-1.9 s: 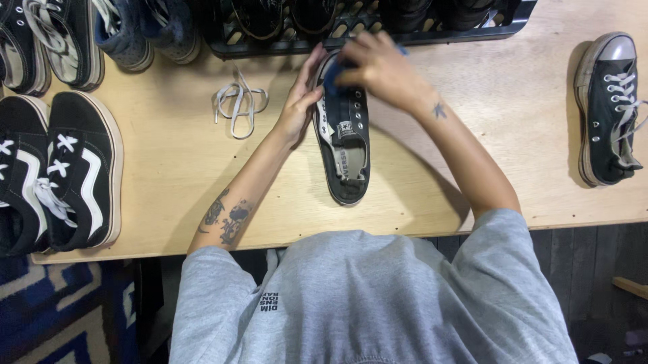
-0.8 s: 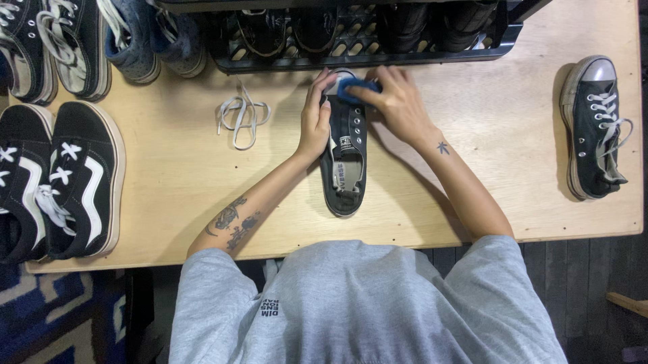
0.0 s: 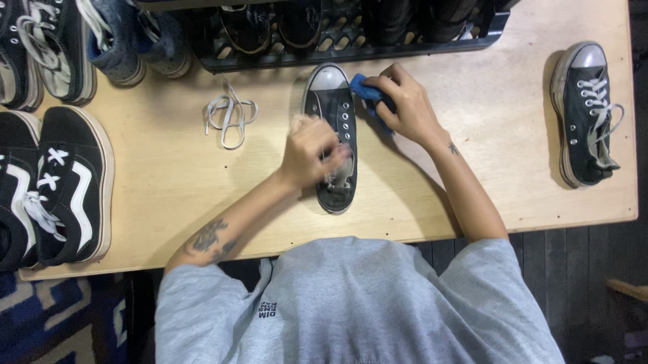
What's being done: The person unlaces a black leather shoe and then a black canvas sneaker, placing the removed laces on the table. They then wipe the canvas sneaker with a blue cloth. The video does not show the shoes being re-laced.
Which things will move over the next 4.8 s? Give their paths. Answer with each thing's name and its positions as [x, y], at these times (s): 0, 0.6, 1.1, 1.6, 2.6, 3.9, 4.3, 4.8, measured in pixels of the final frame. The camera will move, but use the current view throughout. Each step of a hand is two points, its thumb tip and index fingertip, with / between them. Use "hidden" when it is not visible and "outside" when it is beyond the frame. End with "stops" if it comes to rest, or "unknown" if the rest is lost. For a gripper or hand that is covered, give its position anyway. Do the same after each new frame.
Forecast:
unlaced black canvas sneaker: [333, 138] [324, 132] [351, 112] [340, 107] [353, 96] [350, 122] [350, 124] [346, 127]
blue cloth: [370, 95] [334, 146] [327, 148] [411, 71] [324, 126] [390, 82] [387, 84] [378, 90]
left hand: [346, 153]/[333, 143] [323, 182]/[319, 175] [302, 119]/[299, 130] [300, 91]/[299, 105] [286, 75]/[320, 77] [322, 146]/[320, 145] [325, 152]/[322, 151] [319, 170]/[298, 112]
right hand: [382, 99]/[369, 78] [342, 147]/[331, 134] [330, 160]/[317, 157] [409, 84]/[401, 68] [337, 131]/[320, 126] [402, 93]/[386, 73] [397, 90]/[389, 75] [395, 98]/[381, 83]

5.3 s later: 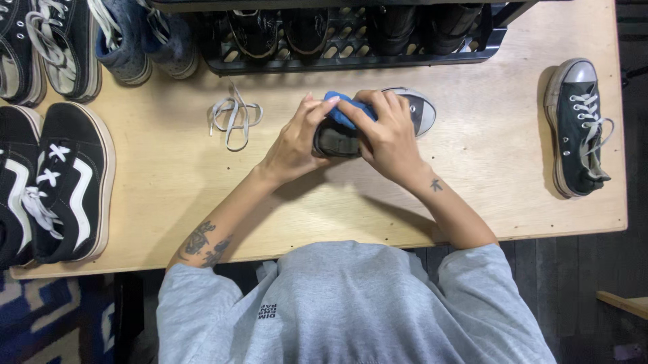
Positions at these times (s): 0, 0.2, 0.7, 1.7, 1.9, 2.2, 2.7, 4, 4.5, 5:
unlaced black canvas sneaker: [362, 127] [364, 129] [370, 138] [372, 131] [372, 133] [364, 139] [370, 143] [359, 144] [346, 155] [338, 152]
blue cloth: [347, 110] [392, 101] [365, 122] [426, 98] [339, 139] [363, 123] [353, 127] [390, 142] [372, 144] [380, 112]
left hand: [342, 161]/[329, 106] [343, 164]/[331, 105] [336, 155]/[338, 115] [338, 167]/[330, 116] [336, 170]/[342, 120] [332, 172]/[331, 116] [334, 166]/[340, 117] [377, 105]/[364, 67] [338, 111]/[337, 82] [331, 107]/[320, 78]
right hand: [371, 125]/[354, 104] [400, 104]/[392, 89] [386, 129]/[366, 123] [415, 104]/[403, 94] [362, 139]/[349, 132] [376, 125]/[358, 117] [372, 131]/[354, 125] [395, 143]/[392, 126] [379, 148]/[374, 131] [384, 127]/[374, 103]

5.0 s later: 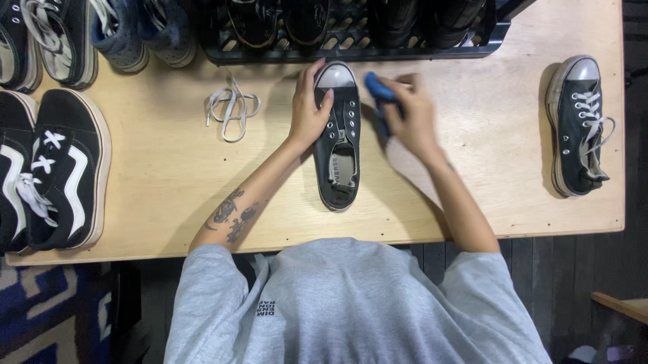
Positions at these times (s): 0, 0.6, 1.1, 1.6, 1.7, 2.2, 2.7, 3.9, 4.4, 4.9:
blue cloth: [381, 96] [351, 78] [383, 116] [365, 150] [371, 151] [359, 133] [354, 112] [337, 60] [383, 142] [396, 100]
left hand: [332, 91]/[321, 60] [328, 96]/[307, 58] [332, 92]/[319, 60] [335, 102]/[314, 67] [337, 102]/[314, 68] [327, 89]/[311, 95] [325, 101]/[311, 107] [318, 94]/[310, 103] [326, 103]/[314, 107] [354, 177]/[346, 168]
right hand: [384, 112]/[375, 87] [362, 96]/[352, 71] [386, 121]/[378, 101] [381, 161]/[361, 148] [384, 155]/[367, 142] [375, 144]/[353, 136] [362, 118]/[341, 115] [350, 60]/[334, 49] [378, 132]/[378, 117] [405, 103]/[393, 80]

